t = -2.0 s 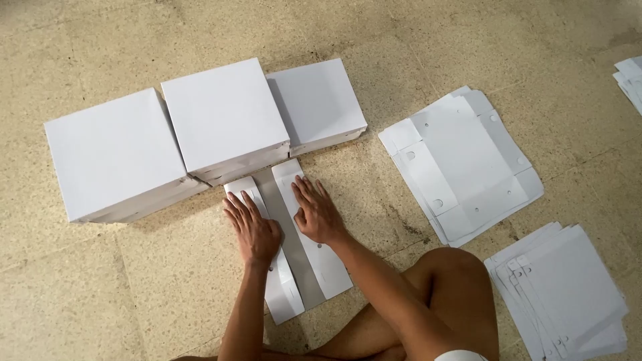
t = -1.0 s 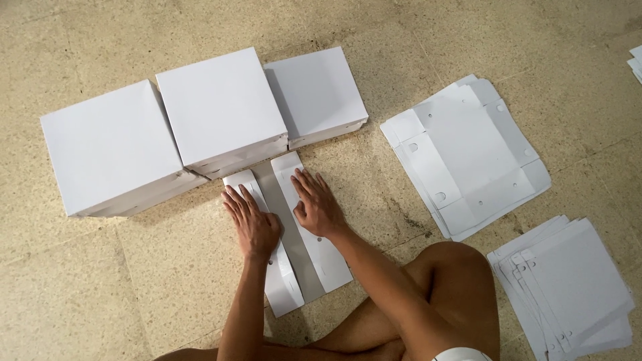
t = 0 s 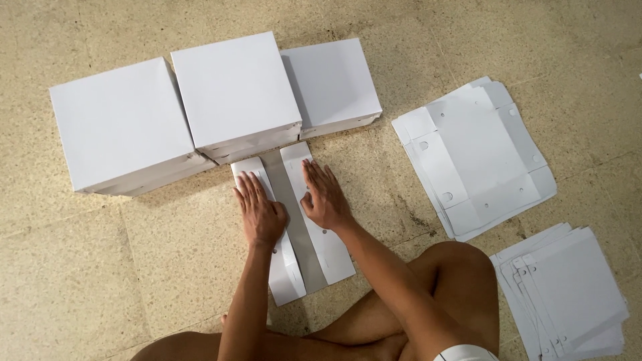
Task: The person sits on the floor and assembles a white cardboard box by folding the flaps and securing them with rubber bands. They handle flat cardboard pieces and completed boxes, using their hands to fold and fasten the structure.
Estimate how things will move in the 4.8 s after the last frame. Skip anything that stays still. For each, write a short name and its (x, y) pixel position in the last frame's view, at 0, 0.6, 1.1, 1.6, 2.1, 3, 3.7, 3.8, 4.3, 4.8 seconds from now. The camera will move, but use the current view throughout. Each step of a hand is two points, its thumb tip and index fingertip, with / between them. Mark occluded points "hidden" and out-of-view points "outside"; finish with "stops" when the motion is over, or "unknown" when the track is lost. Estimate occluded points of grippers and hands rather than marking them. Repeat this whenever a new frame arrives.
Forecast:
left hand: (273, 207)/(252, 174) (273, 205)/(261, 178) (274, 205)/(257, 175) (272, 205)/(259, 178) (272, 206)/(258, 178) (272, 205)/(259, 177) (273, 206)/(256, 178) (273, 207)/(257, 179) (247, 228)/(224, 194) (273, 282)/(262, 250)
right hand: (308, 194)/(302, 163) (307, 193)/(298, 165) (307, 193)/(300, 162) (307, 194)/(308, 160) (308, 194)/(303, 161) (307, 193)/(299, 169) (307, 194)/(297, 169) (307, 194)/(297, 170) (321, 206)/(311, 178) (357, 265)/(350, 235)

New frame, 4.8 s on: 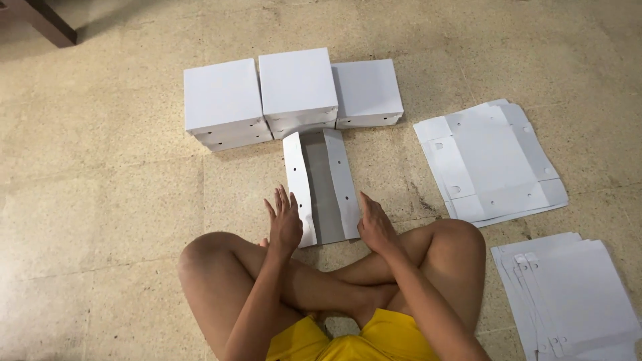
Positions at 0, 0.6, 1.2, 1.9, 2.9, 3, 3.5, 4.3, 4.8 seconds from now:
left hand: (296, 221)/(292, 195) (315, 229)/(304, 205) (316, 227)/(305, 197) (287, 226)/(286, 207) (286, 222)/(287, 211) (286, 219)/(289, 213) (285, 223)/(284, 199) (301, 225)/(299, 222) (323, 230)/(290, 210)
right hand: (363, 218)/(360, 192) (341, 225)/(349, 210) (335, 221)/(345, 199) (364, 230)/(362, 205) (375, 227)/(365, 207) (374, 226)/(369, 200) (367, 200)/(381, 183) (347, 222)/(363, 206) (345, 242)/(361, 205)

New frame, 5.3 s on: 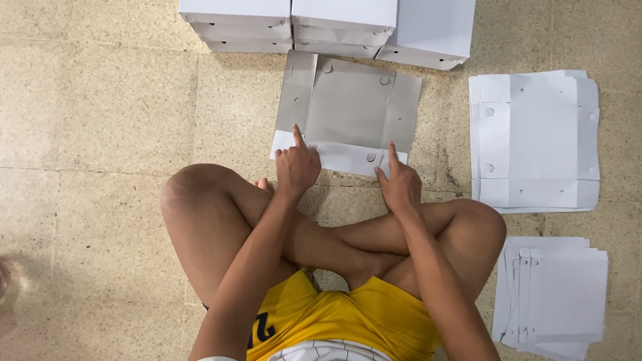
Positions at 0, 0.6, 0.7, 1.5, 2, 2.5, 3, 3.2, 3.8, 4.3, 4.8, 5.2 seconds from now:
left hand: (313, 152)/(296, 127) (317, 170)/(321, 136) (316, 170)/(321, 137) (315, 169)/(319, 136) (314, 168)/(319, 136) (312, 167)/(321, 143) (312, 165)/(321, 149) (313, 166)/(320, 152) (315, 166)/(312, 149) (313, 165)/(311, 154) (313, 168)/(309, 149) (311, 167)/(307, 150)
right hand: (377, 168)/(391, 145) (373, 178)/(368, 159) (373, 177)/(368, 159) (372, 177)/(367, 158) (370, 174)/(367, 157) (369, 176)/(365, 159) (370, 174)/(366, 156) (371, 175)/(370, 155) (372, 175)/(371, 154) (370, 180)/(373, 159) (366, 166)/(378, 174) (366, 167)/(378, 181)

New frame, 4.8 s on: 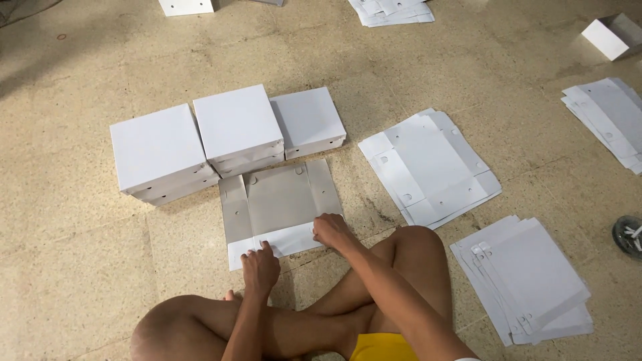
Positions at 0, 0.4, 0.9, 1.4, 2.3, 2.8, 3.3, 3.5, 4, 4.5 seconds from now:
left hand: (271, 260)/(262, 246) (270, 260)/(261, 247) (271, 262)/(265, 246) (274, 240)/(273, 242) (273, 228)/(267, 208) (270, 228)/(265, 204) stops
right hand: (313, 237)/(325, 239) (312, 238)/(327, 245) (315, 237)/(324, 234) (307, 228)/(320, 230) (315, 199)/(313, 192) (306, 191)/(303, 172) (299, 181)/(299, 162) (299, 179)/(297, 161) (295, 179)/(295, 157) (302, 184)/(307, 176)

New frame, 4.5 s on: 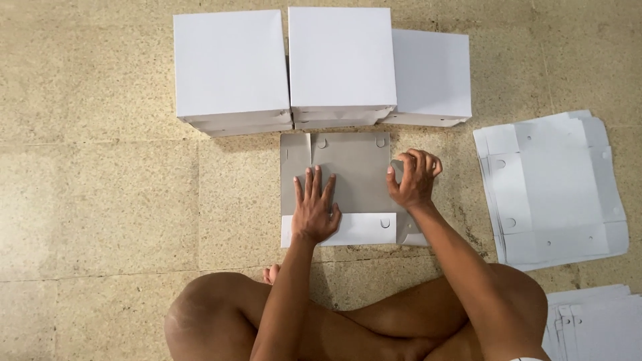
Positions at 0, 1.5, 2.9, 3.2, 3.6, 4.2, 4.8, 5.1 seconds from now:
white and grey cardboard box blank: (350, 191) (353, 190) (360, 205) (356, 204) (357, 203) (356, 203) stops
right hand: (390, 167)/(399, 159) (398, 182)/(395, 147) (416, 229)/(404, 203) (391, 263)/(407, 196) (410, 257)/(402, 216) (408, 199)/(400, 182) (395, 199)/(388, 182) (390, 201)/(387, 186)

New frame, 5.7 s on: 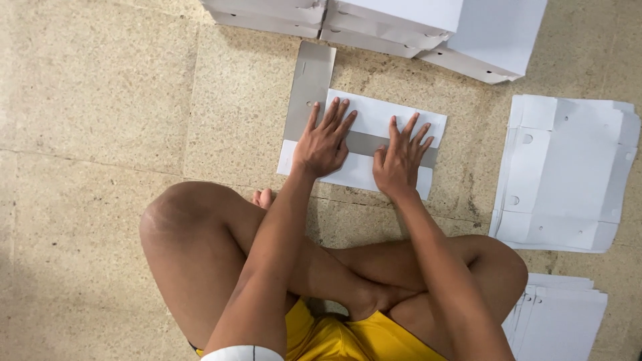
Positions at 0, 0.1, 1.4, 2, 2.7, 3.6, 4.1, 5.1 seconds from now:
left hand: (343, 143)/(357, 112) (344, 143)/(359, 112) (319, 47)/(322, 73) (307, 109)/(319, 106) (308, 180)/(340, 99) (355, 128)/(337, 105) (352, 126)/(354, 96) (345, 125)/(340, 91)
right hand: (384, 148)/(393, 119) (379, 147)/(393, 121) (382, 142)/(387, 111) (382, 143)/(389, 110) (384, 144)/(390, 112) (386, 145)/(392, 113) (380, 143)/(394, 111) (400, 75)/(382, 96)

